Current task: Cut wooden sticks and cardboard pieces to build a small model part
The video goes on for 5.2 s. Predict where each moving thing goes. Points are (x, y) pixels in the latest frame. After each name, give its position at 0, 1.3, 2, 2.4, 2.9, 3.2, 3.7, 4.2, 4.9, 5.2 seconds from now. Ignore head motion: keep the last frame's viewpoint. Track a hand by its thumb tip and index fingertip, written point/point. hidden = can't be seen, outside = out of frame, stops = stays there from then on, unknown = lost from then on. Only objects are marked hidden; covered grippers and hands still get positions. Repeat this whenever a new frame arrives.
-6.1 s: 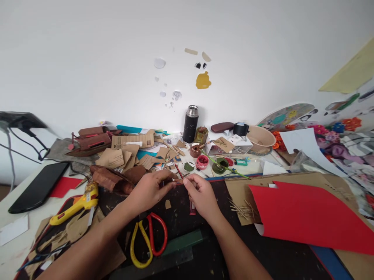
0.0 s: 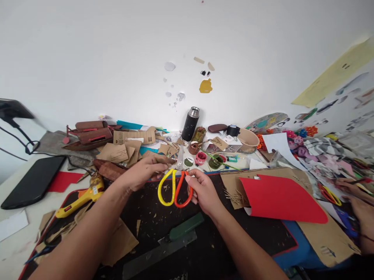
scissors with red and yellow handles: (177, 177) (172, 172) (168, 175) (174, 171) (190, 173) (189, 174) (190, 178) (185, 179) stops
small thin wooden stick piece: (169, 165) (168, 163) (171, 160) (173, 159) (173, 158) (173, 157) (171, 156) (170, 154) (174, 158) (174, 160)
left hand: (171, 168)/(171, 167) (171, 164)/(174, 163) (169, 163)/(167, 165) (177, 160)/(173, 158) (175, 158)/(167, 156) (176, 157)/(169, 155) (174, 156)/(169, 154) (170, 154)/(167, 152) (177, 159)/(171, 156) (176, 160)/(172, 159)
right hand: (185, 176)/(188, 180) (175, 176)/(171, 171) (172, 176)/(172, 167) (163, 180)/(168, 162) (187, 169)/(178, 169) (189, 170)/(177, 169) (190, 174)/(174, 168) (184, 176)/(170, 173) (175, 178)/(171, 181) (175, 177)/(174, 182)

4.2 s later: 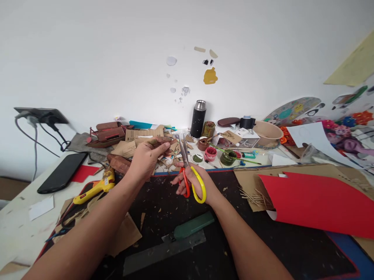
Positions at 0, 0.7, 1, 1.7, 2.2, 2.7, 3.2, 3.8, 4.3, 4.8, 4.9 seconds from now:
scissors with red and yellow handles: (189, 171) (188, 175) (189, 173) (188, 175) (188, 174) (199, 168) (201, 167) (198, 169) (191, 173) (188, 177) (188, 177)
small thin wooden stick piece: (172, 144) (176, 148) (177, 150) (178, 153) (176, 153) (183, 157) (188, 164) (187, 164) (175, 152) stops
left hand: (172, 144)/(170, 143) (178, 148)/(174, 147) (178, 150)/(176, 151) (182, 153)/(176, 153) (180, 151)/(176, 152) (186, 158)/(184, 155) (190, 166)/(185, 163) (191, 165)/(184, 164) (177, 150)/(169, 151) stops
right hand: (186, 165)/(174, 166) (177, 169)/(175, 174) (178, 168)/(179, 175) (174, 171)/(181, 179) (176, 170)/(182, 178) (190, 159)/(189, 164) (190, 159)/(191, 164) (186, 162)/(189, 166) (182, 166)/(177, 169) (179, 176)/(172, 170) (181, 177)/(173, 169)

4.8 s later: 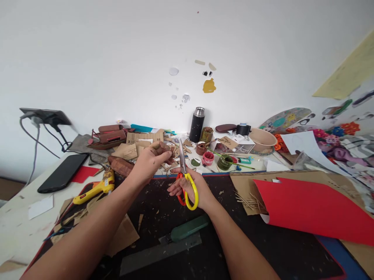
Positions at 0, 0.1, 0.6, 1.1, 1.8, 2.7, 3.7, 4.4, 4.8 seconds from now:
small thin wooden stick piece: (173, 153) (173, 154) (175, 155) (178, 159) (179, 160) (174, 151) (173, 151) (177, 155) (176, 156)
left hand: (175, 152)/(166, 152) (175, 153)/(167, 153) (176, 154)/(168, 155) (181, 159)/(174, 160) (180, 159)/(174, 160) (174, 151)/(170, 154) (173, 150)/(169, 150) (178, 154)/(174, 156) (179, 154)/(173, 154)
right hand: (178, 178)/(171, 172) (180, 179)/(171, 172) (176, 173)/(174, 178) (175, 173)/(178, 181) (174, 174)/(181, 184) (178, 174)/(174, 175) (177, 171)/(177, 181) (173, 175)/(177, 184) (173, 175)/(177, 185)

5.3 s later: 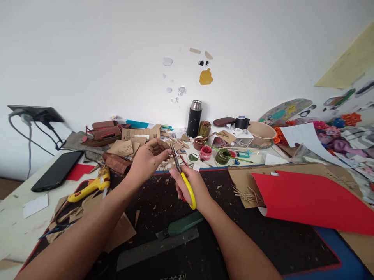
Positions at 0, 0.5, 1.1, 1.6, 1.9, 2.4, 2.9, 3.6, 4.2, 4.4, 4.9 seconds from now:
scissors with red and yellow handles: (183, 176) (183, 174) (191, 170) (193, 169) (193, 169) (194, 169) (193, 169) (194, 169) (169, 188) (164, 191) (157, 204)
small thin wooden stick piece: (172, 152) (173, 152) (178, 157) (181, 162) (182, 162) (182, 162) (182, 162) (182, 162) (142, 127) (144, 127) (153, 136)
left hand: (175, 150)/(167, 151) (177, 150)/(169, 150) (179, 155)/(179, 155) (185, 165)/(182, 162) (182, 163)/(184, 163) (180, 163)/(184, 161) (180, 163)/(181, 164) (180, 163)/(180, 164) (143, 125)/(141, 124) (145, 128)/(144, 125) (157, 134)/(151, 139)
right hand: (169, 170)/(174, 180) (170, 170)/(177, 179) (180, 159)/(182, 167) (182, 160)/(184, 164) (181, 160)/(184, 165) (184, 159)/(185, 164) (183, 160)/(184, 164) (183, 159)/(185, 165) (156, 190)/(162, 188) (151, 198)/(159, 191) (145, 215)/(157, 197)

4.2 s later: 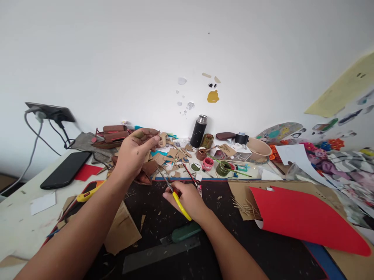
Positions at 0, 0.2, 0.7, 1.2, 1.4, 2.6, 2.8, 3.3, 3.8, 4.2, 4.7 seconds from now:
scissors with red and yellow handles: (174, 194) (169, 198) (162, 209) (161, 211) (161, 211) (164, 210) stops
small thin wooden stick piece: (160, 138) (162, 138) (169, 146) (169, 148) (168, 146) (217, 141) (219, 140) (220, 143) (220, 143) hidden hidden
left hand: (162, 137)/(158, 134) (163, 139)/(161, 136) (173, 145)/(165, 149) (173, 147)/(166, 150) (171, 145)/(166, 147) (216, 142)/(216, 141) (220, 142)/(219, 140) (220, 145)/(220, 143) (220, 144)/(219, 143) (224, 135)/(218, 137) (178, 145)/(164, 155)
right hand: (163, 195)/(167, 194) (157, 203)/(163, 197) (150, 219)/(161, 203) (158, 219)/(163, 203) (160, 204)/(164, 197) (177, 182)/(177, 182) (177, 182)/(177, 182) (177, 185)/(177, 186) (176, 186)/(178, 188) (178, 185)/(178, 185) (181, 182)/(180, 186)

